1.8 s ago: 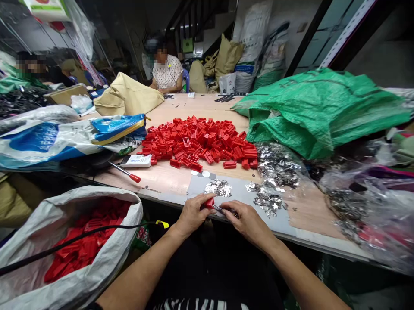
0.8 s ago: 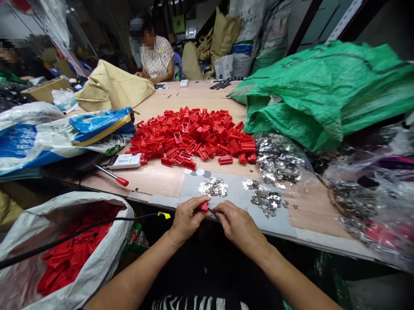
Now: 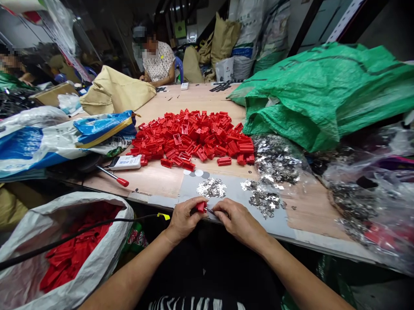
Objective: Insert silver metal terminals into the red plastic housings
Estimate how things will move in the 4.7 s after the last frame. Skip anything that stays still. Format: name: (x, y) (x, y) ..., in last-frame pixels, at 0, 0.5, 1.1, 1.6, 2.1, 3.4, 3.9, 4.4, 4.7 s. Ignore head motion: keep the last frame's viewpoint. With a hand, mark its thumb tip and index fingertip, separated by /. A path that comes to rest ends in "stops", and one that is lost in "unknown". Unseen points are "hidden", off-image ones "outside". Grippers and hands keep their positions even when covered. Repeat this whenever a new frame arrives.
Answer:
red plastic housing: (201, 207) (201, 206) (202, 207) (201, 206) (202, 206) (202, 206) (202, 207) (198, 211) (196, 217)
small screwdriver: (212, 212) (212, 213) (216, 211) (219, 209) (213, 214) (212, 212) (211, 213) (216, 214) (219, 218)
left hand: (206, 213)/(208, 200) (207, 213)/(208, 201) (206, 214)/(209, 200) (207, 214)/(209, 202) (205, 214)/(210, 200) (208, 215)/(209, 201) (208, 212)/(209, 199) (206, 217)/(204, 205) (205, 220)/(204, 209)
right hand: (218, 210)/(212, 213) (218, 212)/(212, 213) (217, 212)/(208, 212) (220, 209)/(212, 207) (219, 214)/(212, 213) (217, 212)/(211, 213) (216, 212)/(211, 215) (219, 215)/(211, 213) (220, 220)/(213, 214)

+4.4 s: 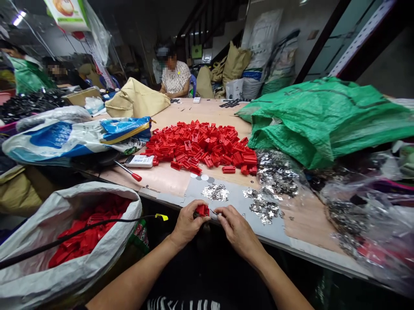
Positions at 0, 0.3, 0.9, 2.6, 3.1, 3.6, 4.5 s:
red plastic housing: (202, 210) (201, 214) (200, 220) hidden hidden hidden hidden
red plastic housing: (175, 165) (175, 165) (175, 165) (175, 165) (177, 166) (180, 178) (183, 181)
small screwdriver: (218, 214) (221, 218) (214, 223) hidden hidden (254, 261) (280, 309)
left hand: (209, 217)/(208, 206) (209, 218)/(208, 208) (195, 210)/(200, 213) (187, 183)/(181, 169) (180, 169)/(175, 161) (184, 180)/(178, 169) (187, 185)/(184, 173)
right hand: (221, 215)/(214, 213) (222, 219)/(216, 214) (211, 228)/(202, 212) unknown

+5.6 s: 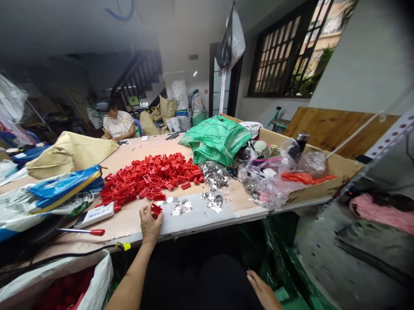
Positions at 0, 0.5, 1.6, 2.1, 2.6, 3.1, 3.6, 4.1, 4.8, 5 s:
small screwdriver: hidden (252, 277) hidden (202, 218) hidden hidden hidden hidden hidden hidden

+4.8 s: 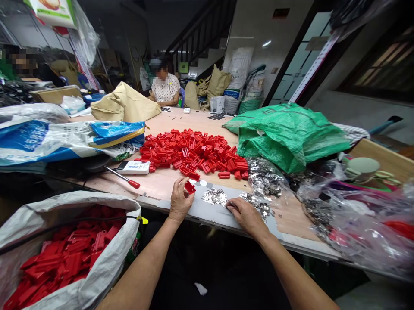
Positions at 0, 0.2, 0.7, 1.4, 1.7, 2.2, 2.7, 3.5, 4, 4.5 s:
red plastic housing: (190, 187) (190, 187) (190, 188) (190, 188) (190, 188) (186, 186) (197, 179) (194, 182) stops
small screwdriver: hidden hidden (251, 236) (265, 274) (270, 277) (265, 273) hidden hidden hidden hidden
left hand: (191, 191)/(189, 178) (192, 191)/(190, 178) (193, 192)/(190, 178) (194, 191)/(191, 178) (193, 192)/(190, 178) (191, 190)/(185, 177) (202, 184)/(196, 172) (193, 181)/(191, 172) stops
right hand: (230, 206)/(228, 208) (230, 206)/(227, 207) (247, 237)/(243, 232) (256, 266)/(253, 259) (260, 269)/(256, 261) (255, 265)/(252, 258) unknown

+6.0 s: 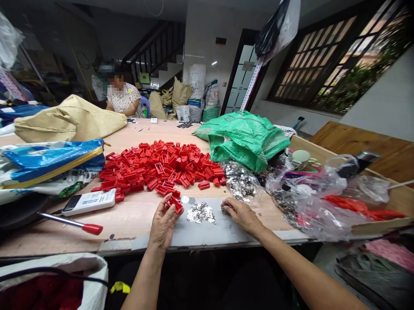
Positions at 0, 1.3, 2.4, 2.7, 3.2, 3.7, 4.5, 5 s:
red plastic housing: (175, 205) (175, 205) (215, 225) (213, 214) (211, 218) (210, 223) (211, 252) (212, 258)
small screwdriver: hidden hidden (232, 227) (247, 228) outside (246, 207) (235, 245) (233, 254)
silver metal terminal: hidden hidden (225, 222) (237, 226) (233, 220) (226, 211) (217, 246) (218, 253)
left hand: (174, 205)/(170, 194) (174, 205)/(170, 195) (221, 222)/(223, 227) (217, 214)/(220, 217) (225, 214)/(229, 213) (222, 226)/(212, 208) (220, 259)/(211, 234) (221, 265)/(213, 240)
right hand: (226, 206)/(223, 208) (227, 208)/(223, 207) (229, 226)/(227, 225) (241, 228)/(240, 227) (387, 190)/(386, 194) (231, 207)/(224, 206) (224, 247)/(220, 251) (224, 253)/(219, 259)

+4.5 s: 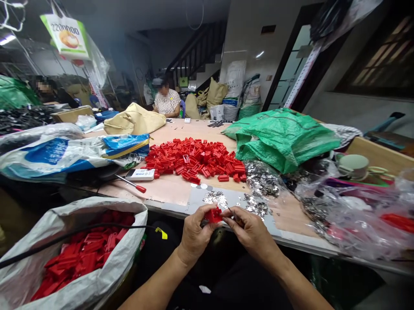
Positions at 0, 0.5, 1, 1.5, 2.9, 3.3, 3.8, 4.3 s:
red plastic housing: (214, 216) (214, 220) (214, 220) (215, 222) (214, 224) (216, 225) (214, 226) (212, 220)
small screwdriver: (235, 218) (232, 223) (232, 223) (232, 224) (234, 223) (239, 221) (235, 228) (241, 224)
left hand: (220, 222)/(216, 205) (220, 226)/(217, 209) (219, 227)/(215, 210) (220, 227)/(216, 211) (218, 230)/(216, 214) (217, 223)/(219, 218) (217, 220)/(217, 225) (219, 226)/(211, 206)
right hand: (226, 217)/(222, 219) (225, 220)/(220, 223) (225, 221)/(221, 222) (227, 221)/(222, 223) (223, 220)/(227, 228) (228, 219)/(230, 227) (225, 223)/(225, 227) (229, 219)/(232, 227)

